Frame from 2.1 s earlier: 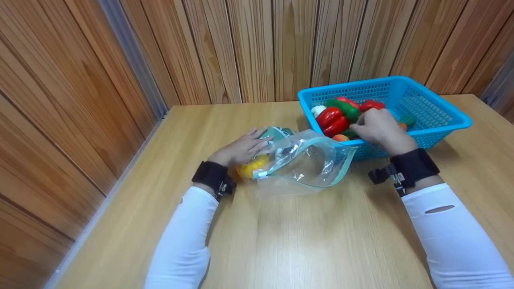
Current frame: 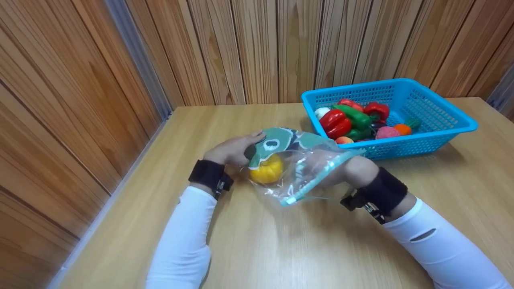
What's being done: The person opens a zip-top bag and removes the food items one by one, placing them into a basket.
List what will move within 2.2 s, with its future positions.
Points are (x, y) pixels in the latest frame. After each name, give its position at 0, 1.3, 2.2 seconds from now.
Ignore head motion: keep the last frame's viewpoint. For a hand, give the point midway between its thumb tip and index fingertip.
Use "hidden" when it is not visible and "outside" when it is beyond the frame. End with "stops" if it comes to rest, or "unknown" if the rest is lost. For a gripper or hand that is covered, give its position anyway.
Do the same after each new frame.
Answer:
yellow toy pumpkin: (266, 169) (291, 179) (310, 176)

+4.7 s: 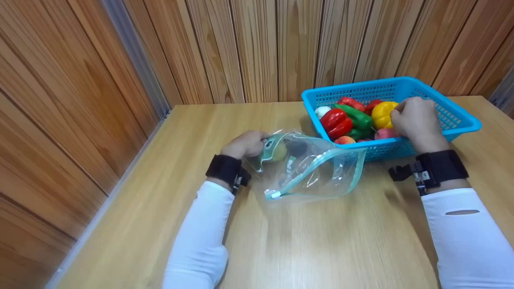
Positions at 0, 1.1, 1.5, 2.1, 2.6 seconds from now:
clear zip-top bag with green print: (305, 165) (289, 165) (297, 169) (299, 171) (294, 167)
yellow-green pear: (278, 152) (278, 152) (285, 165) (296, 185) (302, 172)
left hand: (272, 144) (277, 162) stops
right hand: (397, 110) (307, 179) (290, 182) (293, 189) (295, 180)

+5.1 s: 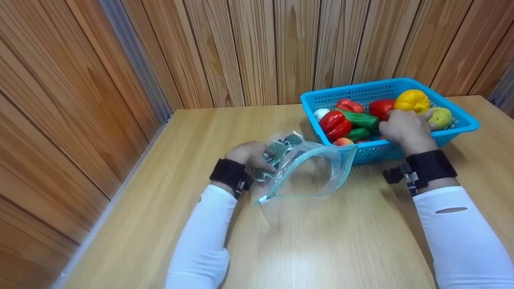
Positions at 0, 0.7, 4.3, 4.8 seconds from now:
right hand: (390, 120) (375, 103) unknown

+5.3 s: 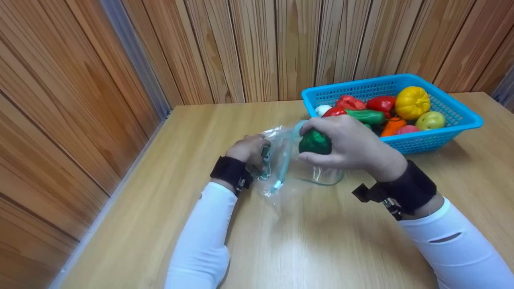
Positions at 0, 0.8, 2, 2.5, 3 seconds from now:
clear zip-top bag with green print: (288, 159) (292, 154) (271, 134) (272, 121) hidden
dark green bell pepper: (315, 143) (355, 119) (355, 118) (354, 117) hidden
left hand: (271, 161) (264, 154) (270, 150) (261, 147) unknown
right hand: (306, 145) (357, 110) (354, 115) (354, 117) unknown

